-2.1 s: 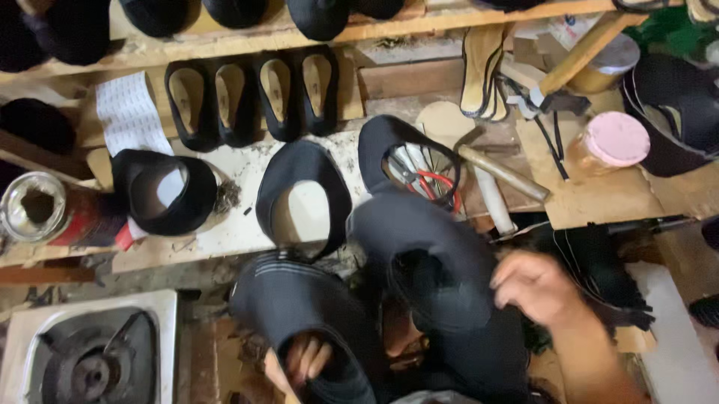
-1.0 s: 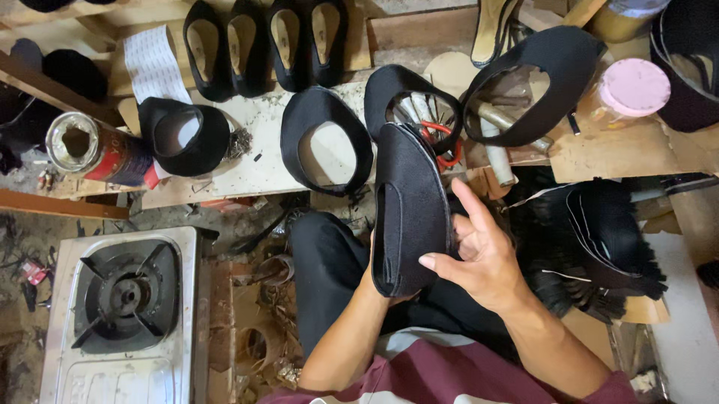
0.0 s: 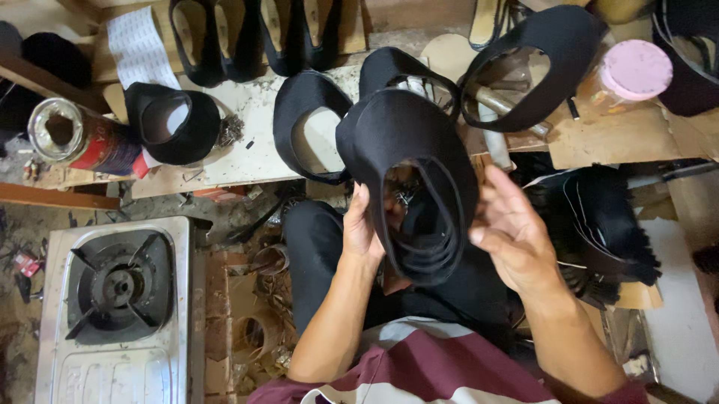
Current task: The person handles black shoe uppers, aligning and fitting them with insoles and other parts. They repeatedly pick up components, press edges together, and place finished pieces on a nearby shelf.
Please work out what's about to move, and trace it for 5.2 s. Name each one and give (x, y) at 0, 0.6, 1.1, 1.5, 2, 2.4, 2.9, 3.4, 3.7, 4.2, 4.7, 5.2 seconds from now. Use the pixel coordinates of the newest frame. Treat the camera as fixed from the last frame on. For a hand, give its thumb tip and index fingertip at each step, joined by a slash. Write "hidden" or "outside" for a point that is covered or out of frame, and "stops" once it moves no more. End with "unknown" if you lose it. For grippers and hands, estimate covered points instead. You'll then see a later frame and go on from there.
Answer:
stack of black shoe uppers: (409, 180) (372, 168) (359, 160) (311, 135) (313, 138) (299, 153) (293, 160) (299, 154) (301, 154) (308, 152) (264, 170) (300, 191)
black shoe upper: hidden (398, 182) (403, 185) (402, 199) (382, 220) (381, 238) (368, 255) (381, 243) (385, 242) (391, 236) (435, 278) (401, 292)
left hand: (362, 187)/(372, 169) (368, 191)/(363, 155) (366, 197)/(368, 163) (338, 189)/(331, 152) (330, 202)/(329, 164) (312, 211)/(302, 175) (307, 218)/(299, 183) (315, 214)/(308, 177) (318, 213)/(308, 175) (322, 211)/(315, 174) (195, 213)/(247, 197) (220, 220)/(283, 189)
right hand: (475, 239)/(488, 168) (464, 238)/(470, 221) (457, 244)/(466, 234) (492, 266)/(485, 259) (490, 214)/(450, 200) (488, 231)/(478, 219) (471, 248)/(466, 240) (486, 238)/(477, 225) (487, 240)/(478, 223) (475, 291)/(484, 204) (508, 281)/(486, 251) (453, 266)/(462, 235)

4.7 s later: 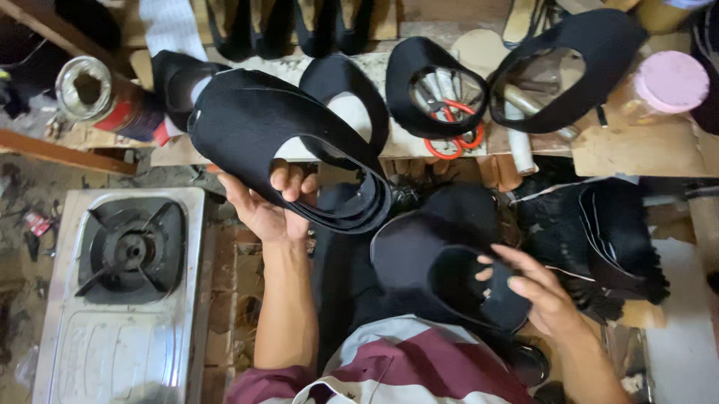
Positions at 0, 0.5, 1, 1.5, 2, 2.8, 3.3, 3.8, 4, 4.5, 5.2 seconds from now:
stack of black shoe uppers: (286, 146) (325, 168) (390, 193) (393, 186) (383, 202) (404, 210) (388, 211) (360, 205) (384, 193) outside (462, 37)
black shoe upper: (449, 269) (415, 272) (415, 272) (415, 272) (415, 272) (415, 272) (415, 272) (415, 272) (415, 272) (415, 272) hidden
black shoe upper: hidden hidden hidden hidden hidden hidden hidden hidden (287, 206) (311, 258) (410, 229)
left hand: (215, 182)/(268, 171) (239, 191)/(306, 167) (312, 182)/(366, 175) (328, 184)/(378, 180) (321, 206)/(387, 204) (328, 199)/(341, 173) (303, 197)/(322, 172) (275, 198)/(304, 179) (228, 208)/(248, 187) (241, 245)/(266, 226) (291, 220)/(314, 200)
right hand: (517, 283)/(497, 251) (464, 261)/(478, 231) (448, 259)/(451, 250) (447, 262)/(454, 254) (430, 264)/(422, 245) (457, 261)/(444, 251) (457, 261)/(450, 243) (428, 250)/(428, 238) (442, 235)/(444, 222) (478, 5)/outside (477, 290)/(471, 271)

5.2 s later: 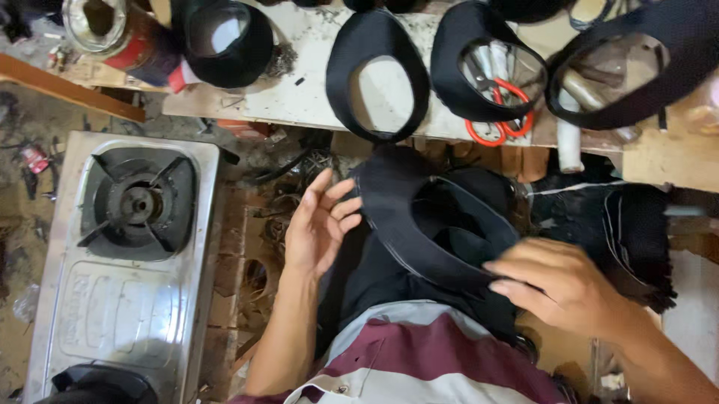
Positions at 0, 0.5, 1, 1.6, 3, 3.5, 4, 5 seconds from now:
black shoe upper: (436, 219) (452, 252) (439, 241) (441, 234) (423, 223) (424, 225) (416, 222) (424, 240)
left hand: (309, 194)/(334, 174) (368, 262)/(374, 248) (412, 235)/(388, 195) (385, 220)/(373, 202) (364, 213)/(352, 218) (363, 217)/(351, 221) (360, 219)/(344, 197) (362, 235)/(350, 209)
right hand: (500, 291)/(496, 271) (502, 312)/(499, 300) (483, 315)/(466, 298) (492, 300)/(478, 284) (488, 270)/(489, 252) (492, 276)/(489, 263) (470, 273)/(469, 252) (520, 214)/(538, 180)

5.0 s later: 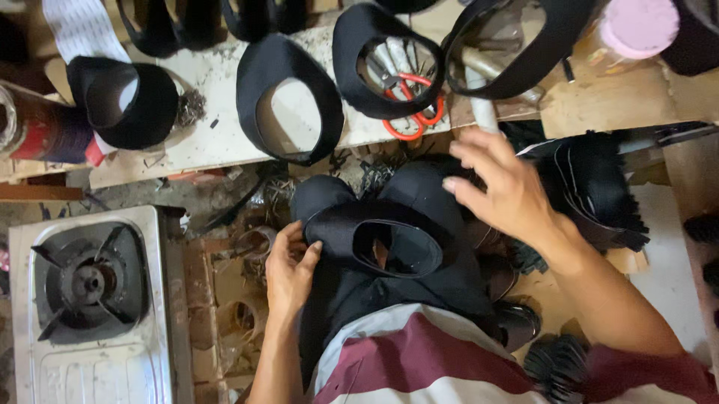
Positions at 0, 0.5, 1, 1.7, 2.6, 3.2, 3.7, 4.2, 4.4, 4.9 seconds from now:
stack of black shoe uppers: (407, 4) (407, 4) (407, 4) (407, 4) (407, 4) (407, 4) outside (409, 148) (379, 203) (372, 209)
black shoe upper: (519, 40) (529, 37) (405, 245) (370, 234) (401, 228) outside hidden hidden hidden hidden
left hand: (317, 248)/(300, 226) (319, 246)/(315, 225) (339, 233)/(339, 213) (320, 234)/(304, 214) (318, 234)/(310, 222) (318, 231)/(311, 221) (319, 229)/(313, 219) (316, 225)/(315, 183) (337, 211)/(337, 180) (326, 220)/(336, 202)
right hand: (448, 191)/(455, 153) (487, 144)/(511, 132) (473, 293)/(472, 273) (441, 269)/(434, 255) (491, 259)/(491, 240) outside outside (473, 226)/(472, 213) (458, 252)/(439, 240) (450, 249)/(430, 235)

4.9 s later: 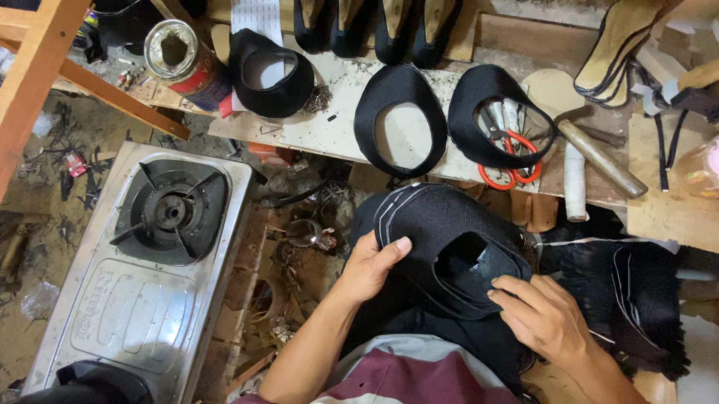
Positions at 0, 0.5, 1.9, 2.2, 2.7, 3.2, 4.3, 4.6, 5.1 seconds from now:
stack of black shoe uppers: (449, 249) (477, 194) (527, 43) stops
black shoe upper: hidden hidden hidden hidden hidden hidden (512, 123) (447, 123) (505, 102)
left hand: (406, 244)/(417, 231) (362, 236)/(376, 188) (352, 243)/(361, 229) (353, 246)/(362, 232) (349, 248)/(358, 232) (346, 248)/(355, 233) (354, 248)/(362, 234) (356, 245)/(363, 231) (343, 247)/(350, 234)
right hand: (507, 312)/(494, 293) (520, 275)/(527, 260) outside outside unknown

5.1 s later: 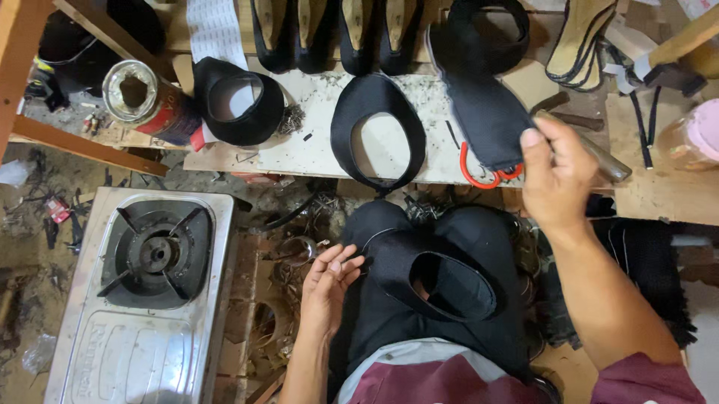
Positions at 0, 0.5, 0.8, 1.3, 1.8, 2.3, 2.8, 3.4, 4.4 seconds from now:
black shoe upper: (433, 276) (433, 276) (433, 276) (429, 277) (444, 249) (419, 243) (428, 230) (422, 248) (440, 297)
black shoe upper: (477, 95) (454, 106) (466, 130) stops
left hand: (335, 263)/(341, 247) (337, 264)/(343, 248) (336, 266)/(342, 250) (338, 256)/(340, 239) (362, 243)/(361, 212) (362, 235)/(352, 210) (364, 236)/(354, 209) (357, 244)/(351, 223) (385, 248)/(389, 241)
right hand: (525, 136)/(524, 124) (468, 167)/(471, 154) (474, 221)/(479, 191) (479, 326)/(469, 307) (515, 265)/(487, 258) (517, 252)/(483, 243) (510, 243)/(478, 238) (518, 257)/(486, 248) (491, 98)/(500, 65)

